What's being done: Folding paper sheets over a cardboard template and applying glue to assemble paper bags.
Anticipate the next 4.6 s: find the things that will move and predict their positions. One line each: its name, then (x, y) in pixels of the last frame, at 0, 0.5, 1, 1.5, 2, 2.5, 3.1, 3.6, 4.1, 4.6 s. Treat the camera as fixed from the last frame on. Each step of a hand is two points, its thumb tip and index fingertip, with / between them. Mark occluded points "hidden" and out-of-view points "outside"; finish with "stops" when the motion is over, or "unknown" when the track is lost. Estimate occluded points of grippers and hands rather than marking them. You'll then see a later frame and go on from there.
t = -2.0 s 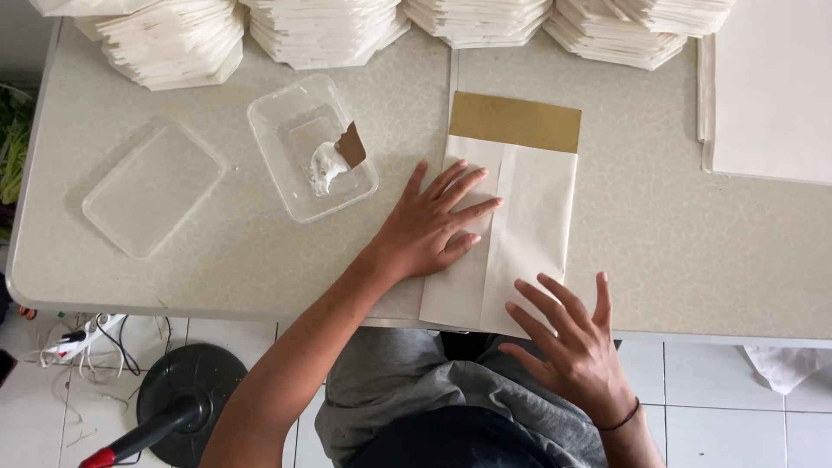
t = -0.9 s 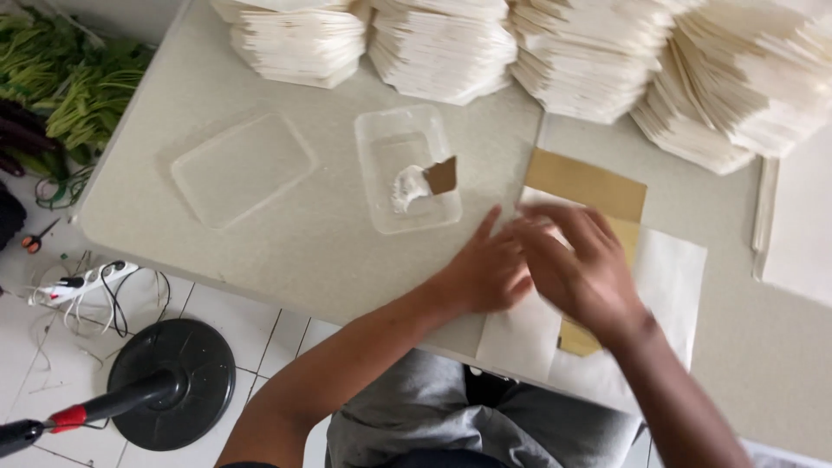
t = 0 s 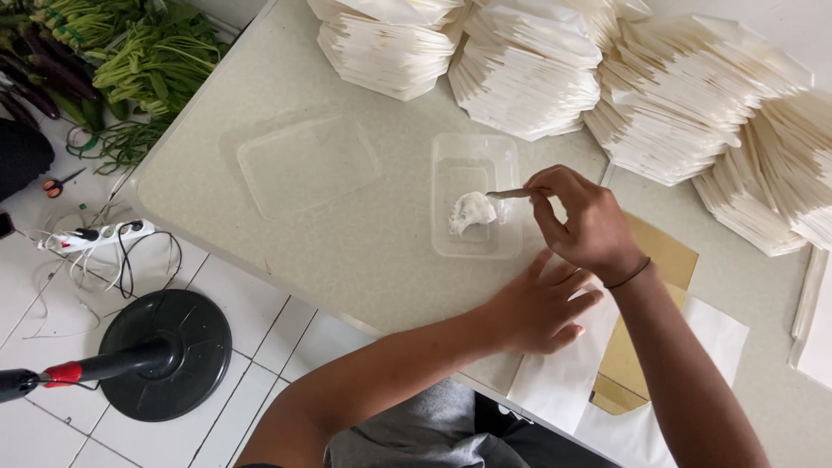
small brown cardboard glue spreader: (512, 194) (473, 210) (471, 213) (465, 227) (483, 214) (614, 266) (667, 290) (662, 287) (662, 273) (654, 269)
clear plastic tub of white glue: (476, 195) (476, 195) (466, 202) (455, 214) (462, 211) stops
folded white paper sheet: (605, 365) (605, 361) (603, 361) (601, 358) (603, 359) (611, 356) (613, 351) stops
left hand: (576, 327)/(596, 294) (584, 331)/(585, 308) (572, 317)/(571, 295) (581, 319)/(573, 300) (565, 322)/(578, 292) (573, 333)/(578, 288) (571, 328)/(593, 280) stops
right hand: (536, 192)/(529, 192) (484, 207)/(484, 200) (472, 214)/(461, 200) (465, 227)/(452, 215) (488, 217)/(480, 188) (627, 269)/(626, 230) (685, 301)/(695, 295) (669, 290)/(688, 273) (657, 278)/(666, 256) (653, 274)/(658, 250)

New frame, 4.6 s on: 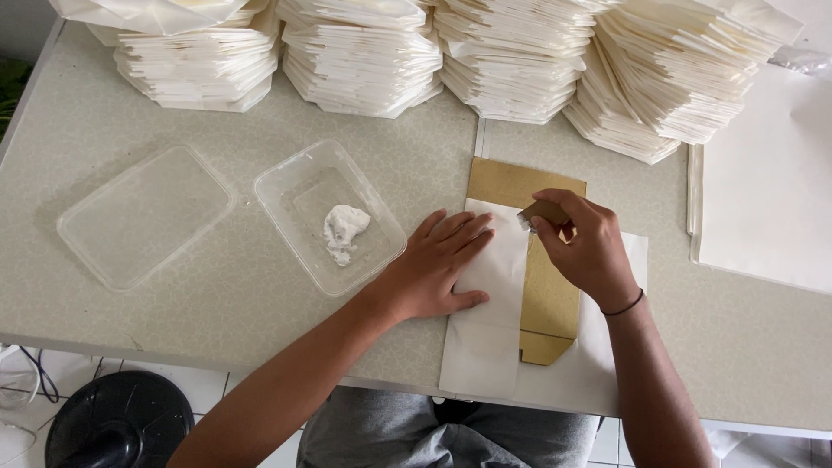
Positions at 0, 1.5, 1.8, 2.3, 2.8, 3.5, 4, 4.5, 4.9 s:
small brown cardboard glue spreader: (543, 214) (550, 217) (555, 220) (558, 228) (553, 226) (566, 226) (561, 227) (545, 249) (556, 250)
right hand: (541, 221)/(537, 197) (539, 219)/(546, 195) (555, 228)/(555, 218) (550, 230)/(557, 222) (540, 228)/(548, 215) (551, 226)/(562, 215) (552, 237)/(559, 224) (538, 263)/(534, 253) (546, 266)/(549, 260)

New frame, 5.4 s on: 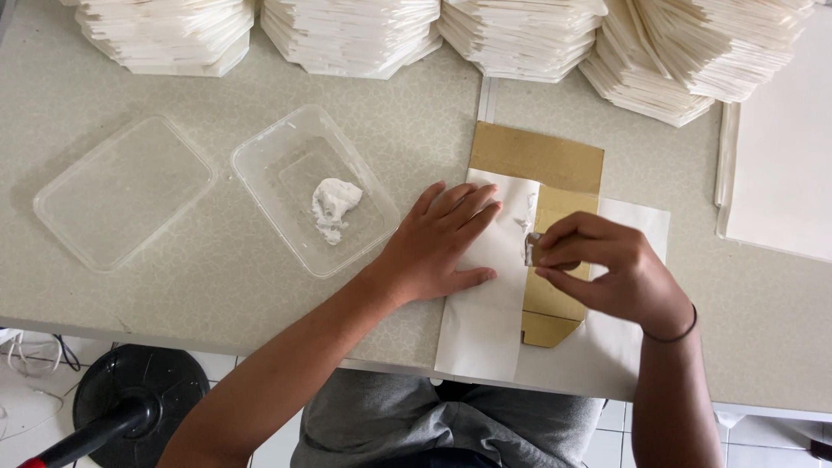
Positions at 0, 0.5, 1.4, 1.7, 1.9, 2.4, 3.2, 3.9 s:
small brown cardboard glue spreader: (549, 252) (549, 266) (537, 332) (538, 354) (548, 324) (549, 185) (536, 202) (558, 172)
right hand: (539, 272)/(541, 266) (544, 284)/(545, 284) (535, 358)/(537, 358) (537, 381)/(540, 379) (544, 362)/(551, 335) (560, 187)/(551, 180) (543, 199)/(533, 197) (559, 183)/(549, 157)

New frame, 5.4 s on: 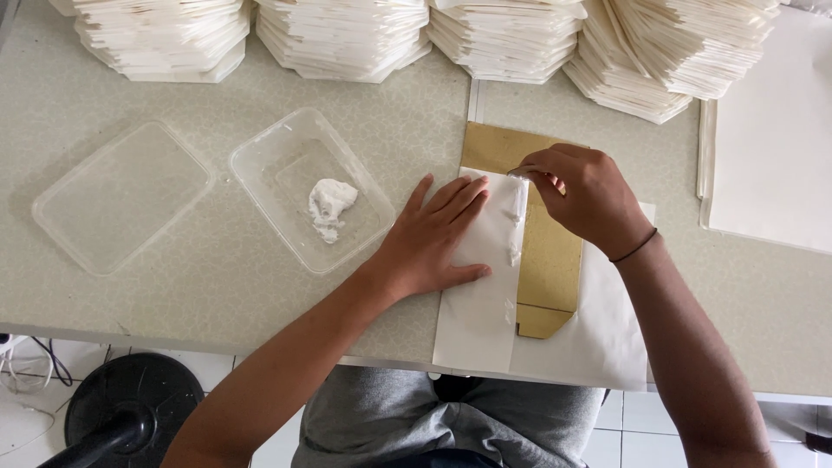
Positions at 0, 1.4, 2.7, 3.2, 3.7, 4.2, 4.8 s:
small brown cardboard glue spreader: (526, 170) (525, 189) (515, 267) (570, 227) (536, 226) (525, 254) (561, 250)
left hand: (485, 271)/(485, 197) (485, 269)/(486, 196) (475, 237)/(487, 197) (471, 236)/(485, 194) stops
right hand: (533, 173)/(523, 169) (530, 192)/(514, 186) (517, 263)/(500, 257) (565, 241)/(561, 211) (536, 236)/(527, 210) (526, 263)/(514, 240) (549, 264)/(551, 242)

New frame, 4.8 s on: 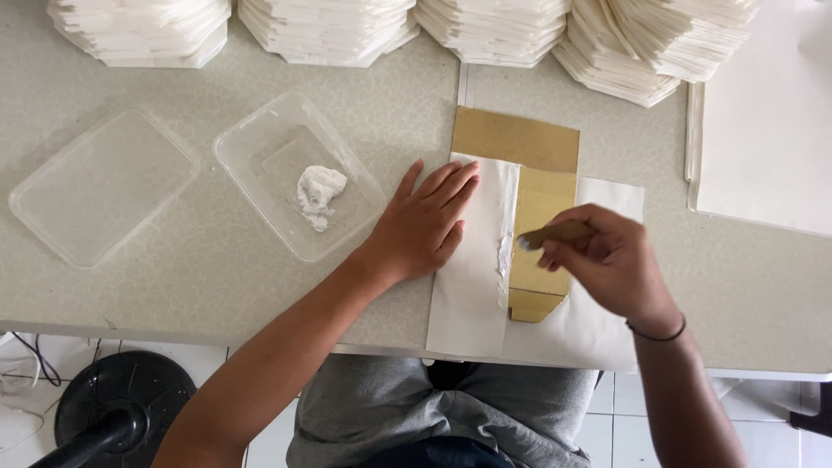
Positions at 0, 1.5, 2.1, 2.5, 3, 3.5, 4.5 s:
small brown cardboard glue spreader: (553, 234) (531, 242) (525, 248) (532, 254) (521, 283) (527, 290) (524, 335)
right hand: (541, 249)/(542, 227) (528, 246)/(539, 245) (507, 245)/(532, 253) (512, 248)/(540, 259) (503, 278)/(526, 288) (508, 283)/(529, 295) (510, 328)/(529, 348)

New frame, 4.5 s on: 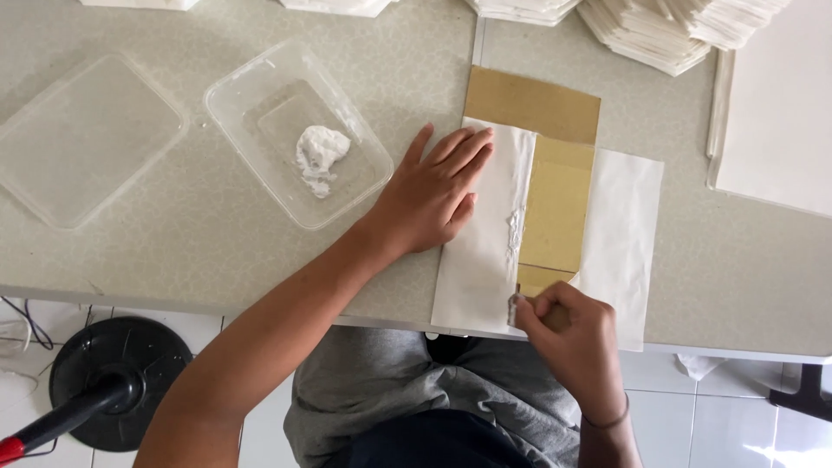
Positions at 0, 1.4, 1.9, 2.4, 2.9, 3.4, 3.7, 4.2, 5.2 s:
small brown cardboard glue spreader: (534, 312) (528, 314) (536, 327) (573, 254) (521, 184) (511, 205) (509, 225) (505, 259) (582, 328)
right hand: (519, 304)/(539, 325) (512, 305)/(531, 325) (522, 315)/(540, 335) (552, 257)/(561, 237) (539, 182)/(529, 185) (542, 205)/(521, 208) (536, 222)/(518, 229) (528, 258)/(512, 260) (586, 327)/(569, 322)

